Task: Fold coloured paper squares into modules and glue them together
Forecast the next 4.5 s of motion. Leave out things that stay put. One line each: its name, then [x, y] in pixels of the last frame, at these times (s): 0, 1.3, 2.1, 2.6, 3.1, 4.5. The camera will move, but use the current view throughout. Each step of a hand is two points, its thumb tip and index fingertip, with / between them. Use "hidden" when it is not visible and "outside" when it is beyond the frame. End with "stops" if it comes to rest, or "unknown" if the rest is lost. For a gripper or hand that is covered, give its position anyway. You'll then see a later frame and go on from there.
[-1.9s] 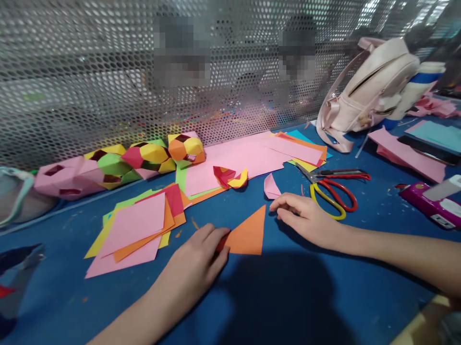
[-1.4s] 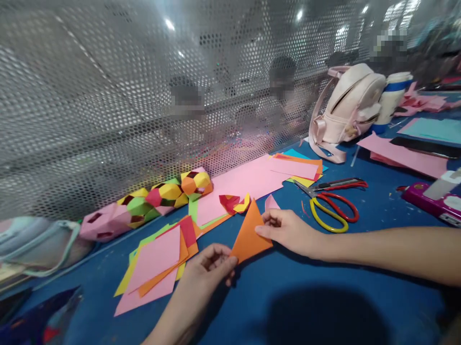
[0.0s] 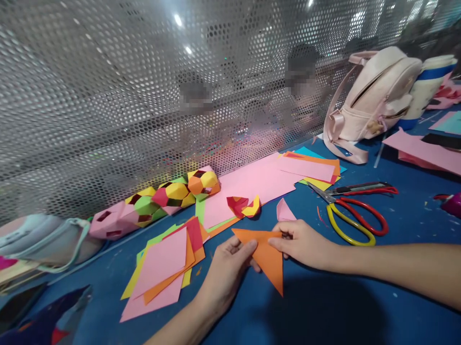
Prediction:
orange paper square: [265, 255] [262, 240] [265, 228] [276, 254] [268, 253] [272, 266]
left hand: [259, 241]/[260, 242] [273, 254]/[269, 250] [272, 252]/[265, 246] [260, 239]/[259, 227] [260, 257]/[262, 229] [244, 264]/[255, 256]
right hand: [269, 241]/[273, 248] [270, 233]/[281, 242] [273, 225]/[281, 234] [268, 254]/[282, 254] [280, 243]/[277, 236] [285, 256]/[288, 263]

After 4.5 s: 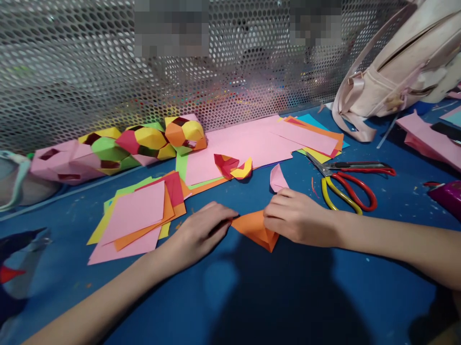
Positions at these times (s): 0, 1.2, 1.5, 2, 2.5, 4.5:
left hand: [229, 224]/[242, 218] [226, 226]/[240, 226] [226, 226]/[239, 226] [227, 226]/[240, 226] [227, 226]/[239, 226] [269, 261]/[267, 240]
right hand: [273, 221]/[274, 227] [278, 236]/[281, 239] [278, 234]/[281, 237] [272, 247]/[283, 244] [274, 231]/[280, 239] [268, 242]/[262, 238]

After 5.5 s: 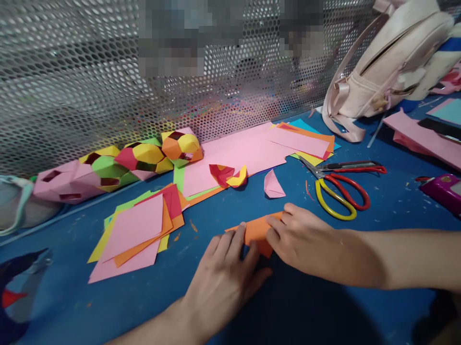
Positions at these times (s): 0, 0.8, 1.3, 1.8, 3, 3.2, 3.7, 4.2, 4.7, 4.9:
orange paper square: [257, 234] [261, 231] [256, 239] [254, 240] [261, 242] [256, 234] [253, 234] [254, 243] [251, 239] [246, 232]
left hand: [263, 266]/[255, 246] [248, 240]/[250, 226] [247, 233]/[250, 238] [241, 229]/[236, 248] [241, 245]/[245, 225] [236, 234]/[239, 222] [233, 223]/[236, 224] [248, 233]/[245, 233] [245, 229]/[242, 224] [241, 222]/[239, 214]
right hand: [282, 240]/[278, 241] [287, 209]/[288, 209] [268, 219]/[268, 227] [260, 214]/[274, 224] [254, 216]/[265, 227] [262, 247]/[252, 221] [259, 216]/[267, 222] [255, 213]/[264, 222] [259, 222]/[253, 212] [255, 218]/[252, 201]

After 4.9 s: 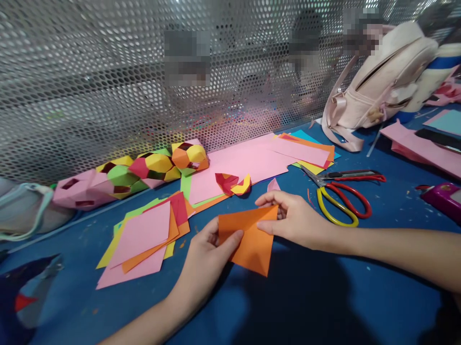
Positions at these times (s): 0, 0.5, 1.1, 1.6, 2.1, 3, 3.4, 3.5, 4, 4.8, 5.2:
orange paper square: [250, 239] [249, 239] [249, 239] [251, 242] [259, 261] [255, 257] [254, 256] [254, 257] [252, 260] [256, 263] [252, 260]
left hand: [245, 229]/[243, 221] [244, 228]/[243, 213] [243, 228]/[240, 209] [241, 230]/[238, 228] [254, 241]/[257, 253] [253, 240]/[253, 252] [255, 243]/[256, 248] [254, 242]/[255, 249] [252, 241]/[254, 254] [256, 245]/[259, 254] [249, 241]/[257, 245]
right hand: [259, 225]/[256, 208] [261, 224]/[255, 205] [258, 222]/[255, 210] [257, 221]/[259, 217] [250, 238]/[258, 235] [255, 234]/[260, 239] [255, 235]/[261, 239] [255, 236]/[262, 240] [258, 238]/[254, 242] [260, 245]/[251, 250] [259, 247]/[250, 241]

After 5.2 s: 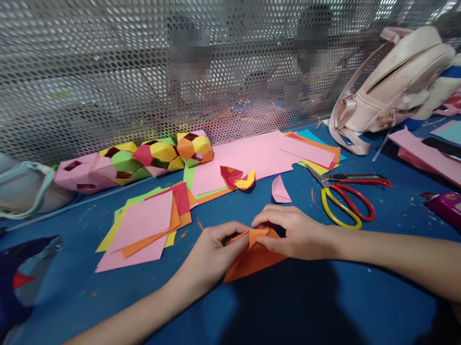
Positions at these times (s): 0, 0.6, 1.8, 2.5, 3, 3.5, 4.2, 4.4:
orange paper square: [255, 255] [255, 253] [252, 246] [255, 248] [254, 244] [254, 257] [255, 254] [253, 236]
left hand: [252, 235]/[259, 240] [255, 234]/[258, 241] [253, 228]/[250, 240] [250, 240]/[260, 233] [249, 230]/[261, 224] [256, 236]/[263, 240] [253, 233]/[247, 241] [251, 227]/[240, 234]
right hand: [262, 242]/[253, 236] [262, 239]/[253, 236] [262, 227]/[256, 229] [263, 227]/[257, 234] [264, 224]/[257, 230] [260, 236]/[254, 242] [261, 223]/[258, 233] [258, 224]/[263, 225]

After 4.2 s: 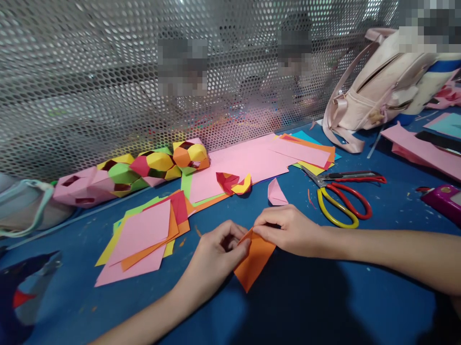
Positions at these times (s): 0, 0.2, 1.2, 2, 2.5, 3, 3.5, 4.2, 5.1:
orange paper square: [253, 259] [250, 241] [253, 248] [259, 252] [256, 249] [259, 254] [250, 233] [252, 235] [255, 237]
left hand: [251, 238]/[245, 246] [248, 232]/[237, 240] [254, 234]/[248, 231] [255, 231]/[257, 240] [254, 230]/[256, 244] [256, 232]/[257, 245] [246, 220]/[245, 231] [244, 224]/[241, 228] [249, 226]/[251, 220]
right hand: [257, 227]/[256, 238] [255, 229]/[259, 229] [252, 222]/[250, 216] [254, 223]/[251, 226] [253, 224]/[249, 228] [252, 228]/[251, 231] [255, 219]/[259, 215] [264, 222]/[259, 229] [254, 221]/[251, 224]

